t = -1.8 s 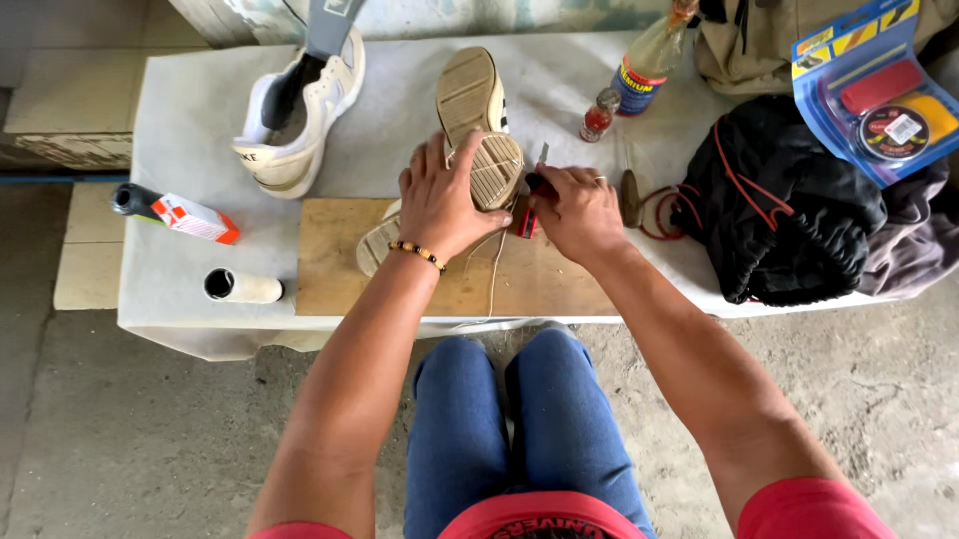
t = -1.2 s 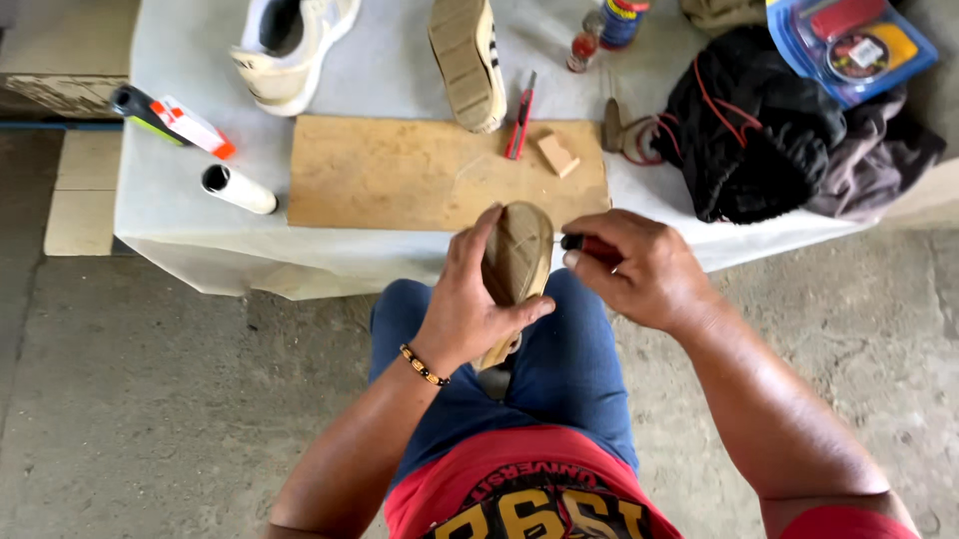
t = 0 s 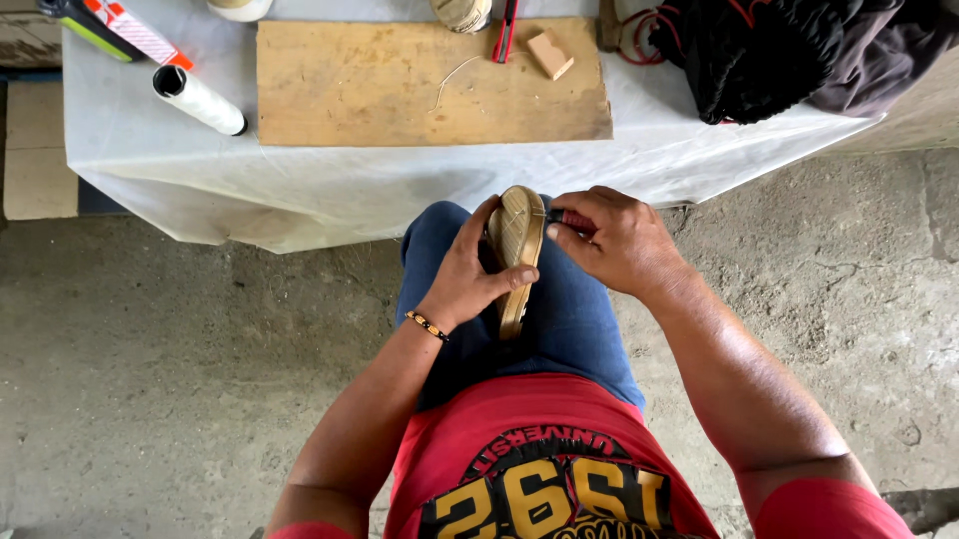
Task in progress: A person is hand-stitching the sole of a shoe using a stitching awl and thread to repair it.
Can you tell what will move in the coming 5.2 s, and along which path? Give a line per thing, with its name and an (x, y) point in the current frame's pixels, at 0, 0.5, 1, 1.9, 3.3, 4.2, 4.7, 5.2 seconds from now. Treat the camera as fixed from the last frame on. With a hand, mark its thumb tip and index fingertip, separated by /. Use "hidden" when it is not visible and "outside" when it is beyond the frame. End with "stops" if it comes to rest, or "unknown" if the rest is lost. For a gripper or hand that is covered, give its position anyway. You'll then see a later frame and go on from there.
stitching awl with red and black handle: (565, 217) (564, 219) (565, 217) (564, 217) (561, 220) (587, 213) (550, 222) (547, 224)
white stitching thread: hidden (525, 214) (527, 215) (524, 221) (523, 215) (547, 209) (552, 221) (463, 219)
left hand: (538, 269)/(494, 194) (509, 226)/(512, 218) (510, 222)/(511, 215) (515, 228)/(511, 225) (511, 223)/(516, 217) (531, 241)/(530, 186) (520, 220)/(524, 183) (395, 220)/(399, 200)
right hand: (555, 229)/(549, 204) (553, 225)/(555, 209) (553, 224)/(556, 209) (551, 221)/(553, 208) (537, 218)/(563, 219) (583, 203)/(573, 214) (517, 240)/(545, 219) (513, 242)/(540, 224)

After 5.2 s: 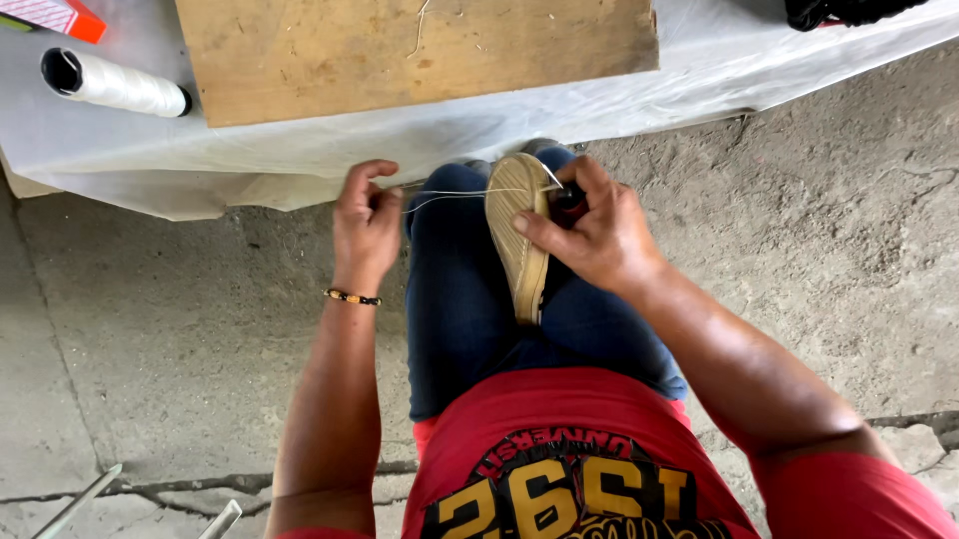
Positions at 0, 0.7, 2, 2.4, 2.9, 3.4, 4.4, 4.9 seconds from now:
stitching awl with red and black handle: (566, 198) (598, 197) (584, 196) (606, 212) (642, 218) (573, 201) (597, 232) (656, 240)
white stitching thread: (465, 193) (514, 195) (548, 168) (552, 162) (573, 182) (498, 205) (558, 212) (524, 209)
left hand: (387, 196)/(388, 172) (501, 200)/(505, 149) (480, 243)/(457, 266) (508, 217)/(506, 199) (516, 216)/(513, 198) (505, 217)/(477, 215) (538, 228)/(524, 136) (542, 250)/(531, 153)
right hand: (524, 225)/(557, 196) (570, 202)/(564, 178) (562, 202)/(551, 154) (582, 186)/(567, 198) (624, 188)/(610, 225) (533, 203)/(574, 194) (588, 243)/(569, 217) (650, 247)/(641, 222)

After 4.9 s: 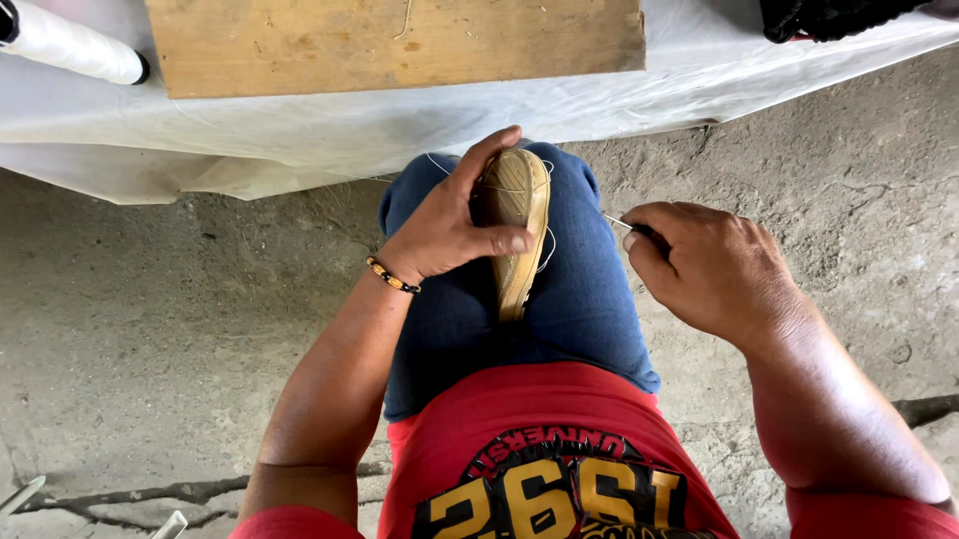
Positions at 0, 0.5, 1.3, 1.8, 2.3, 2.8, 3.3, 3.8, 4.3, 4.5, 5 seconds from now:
sneaker with tan rubber sole: (515, 229) (519, 236) (521, 237) (523, 233) (523, 223) (516, 217) (518, 219) (528, 229) (535, 236) stops
stitching awl with red and black handle: (641, 232) (596, 245) (597, 230) (602, 225) (590, 210) (589, 204) (583, 205) (588, 199) (586, 204) (583, 201) (575, 200)
white stitching thread: (545, 240) (545, 240) (545, 240) (545, 240) (545, 240) (545, 240) (545, 240) (516, 192) (535, 206) stops
left hand: (530, 238)/(522, 139) (547, 238)/(516, 136) (532, 217)/(525, 136) (536, 218)/(530, 141) (546, 210)/(537, 140) (543, 205)/(532, 135) (542, 203)/(532, 133) (513, 201)/(510, 172) (525, 227)/(516, 228) (525, 221)/(524, 214) (531, 213)/(544, 178)
right hand: (636, 238)/(626, 214) (583, 256)/(562, 228) (579, 233)/(560, 205) (585, 219)/(558, 202) (580, 203)/(566, 209) (574, 206)/(563, 199) (566, 207)/(561, 195) (570, 202)/(575, 186) (571, 201)/(577, 193) (567, 199)/(575, 195) (562, 198)/(568, 195)

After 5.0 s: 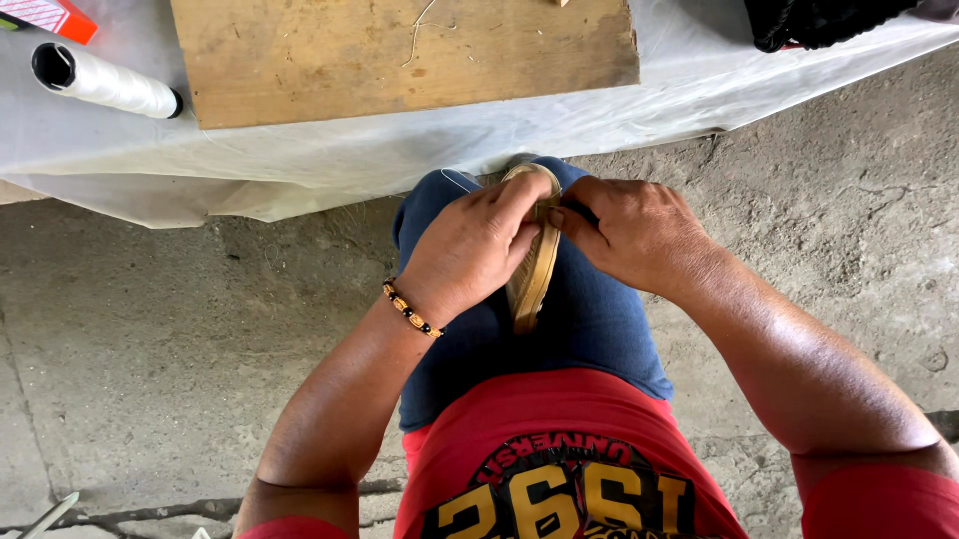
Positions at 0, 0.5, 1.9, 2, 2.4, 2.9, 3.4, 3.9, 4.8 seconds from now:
stitching awl with red and black handle: (574, 211) (576, 206) (584, 221) (624, 216) (578, 209) (570, 207) (595, 206) (614, 218) (731, 230)
white stitching thread: (536, 222) (536, 210) (535, 209) (568, 200) (567, 190) (475, 191) (485, 206) (488, 205) (517, 210)
left hand: (532, 225)/(541, 191) (522, 214)/(528, 210) (555, 240)/(552, 163) (553, 241)/(553, 166) (534, 209)/(543, 162) (420, 183)/(430, 155) (435, 196)/(436, 178) (432, 196)/(431, 179) (472, 217)/(443, 241)
right hand: (560, 209)/(567, 206) (551, 209)/(572, 207) (582, 212)/(580, 218) (613, 197)/(611, 201) (528, 236)/(558, 206) (535, 221)/(564, 202) (581, 204)/(573, 189) (595, 221)/(583, 208) (733, 191)/(725, 112)

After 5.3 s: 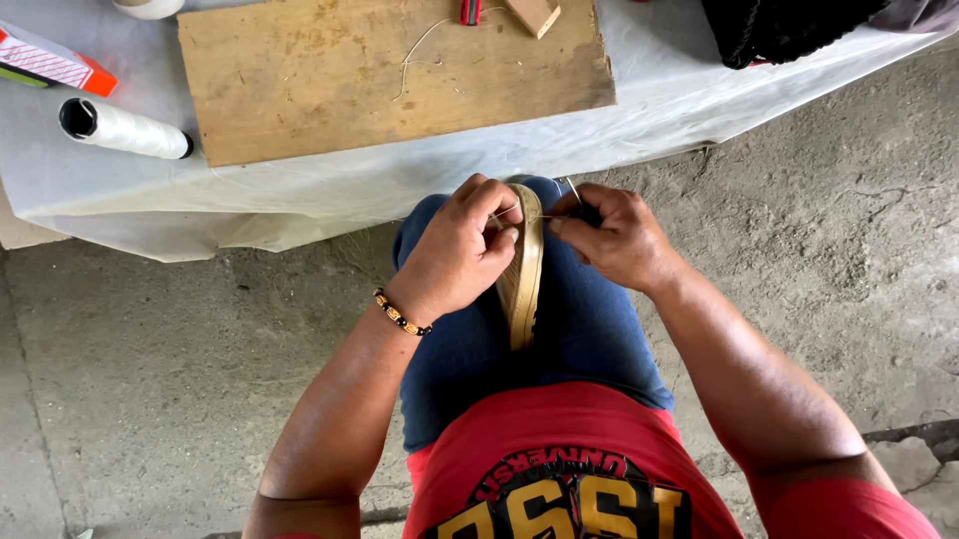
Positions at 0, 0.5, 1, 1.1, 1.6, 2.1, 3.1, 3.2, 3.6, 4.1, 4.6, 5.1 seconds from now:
stitching awl with red and black handle: (584, 211) (580, 225) (609, 232) (615, 253) (587, 252) (588, 251) (572, 235) stops
white stitching thread: (532, 216) (533, 228) (518, 219) (514, 221) (556, 279) (556, 279) (556, 279) (556, 279) (556, 279) (556, 279) (510, 230) (511, 239)
left hand: (512, 231)/(511, 215) (518, 235)/(455, 229) (472, 197)/(437, 206) (453, 189)/(417, 182) (523, 249)/(512, 166) (523, 246)/(513, 169) (530, 238)/(514, 169) (530, 238)/(514, 169) (532, 239)/(516, 169) (529, 241)/(514, 169) (515, 237)/(506, 178) (500, 257)/(496, 256)
right hand: (558, 227)/(550, 218) (552, 229)/(544, 228) (588, 221)/(572, 210) (595, 235)/(576, 221) (560, 254)/(545, 229) (560, 249)/(544, 229) (557, 233)/(546, 233) (559, 232)/(548, 232) (560, 237)/(549, 226) (546, 241)/(541, 229) (556, 237)/(554, 218) (552, 240)/(553, 224)

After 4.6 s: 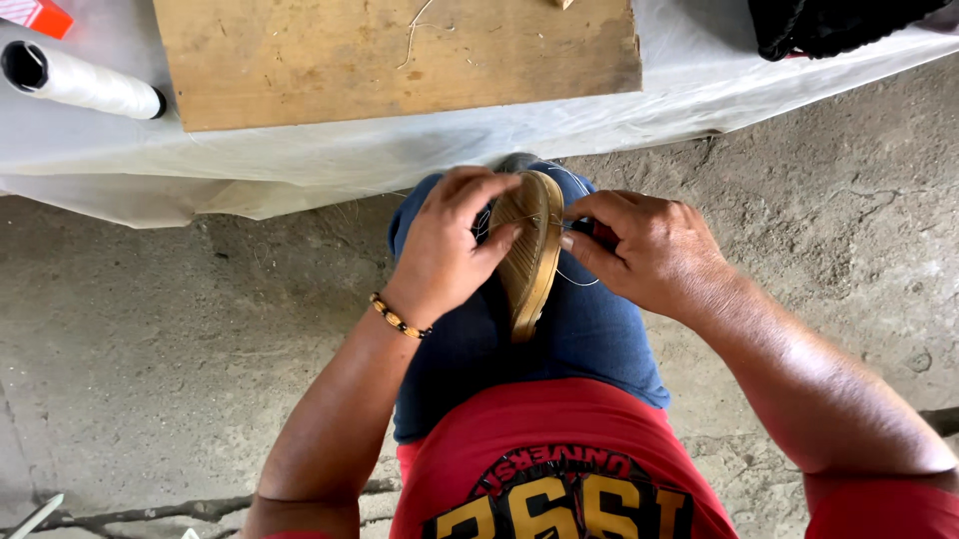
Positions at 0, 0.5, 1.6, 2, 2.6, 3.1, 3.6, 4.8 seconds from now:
stitching awl with red and black handle: (587, 228) (585, 234) (578, 227) (603, 227) (615, 241) (585, 224) (566, 225) (652, 270)
white stitching thread: (521, 223) (522, 233) (535, 222) (565, 217) (564, 217) (565, 222) (472, 206) (576, 216)
left hand: (527, 232)/(523, 168) (510, 252)/(506, 251) (520, 234)/(528, 214) (536, 223)/(538, 203) (554, 261)/(557, 180) (525, 221)/(532, 164) (404, 192)/(415, 167) (515, 228)/(519, 209)
right hand: (571, 235)/(570, 214) (567, 238)/(569, 220) (559, 229)/(579, 225) (558, 231)/(607, 235) (607, 220)/(607, 222) (528, 250)/(562, 223) (528, 245)/(561, 220) (641, 241)/(613, 233)

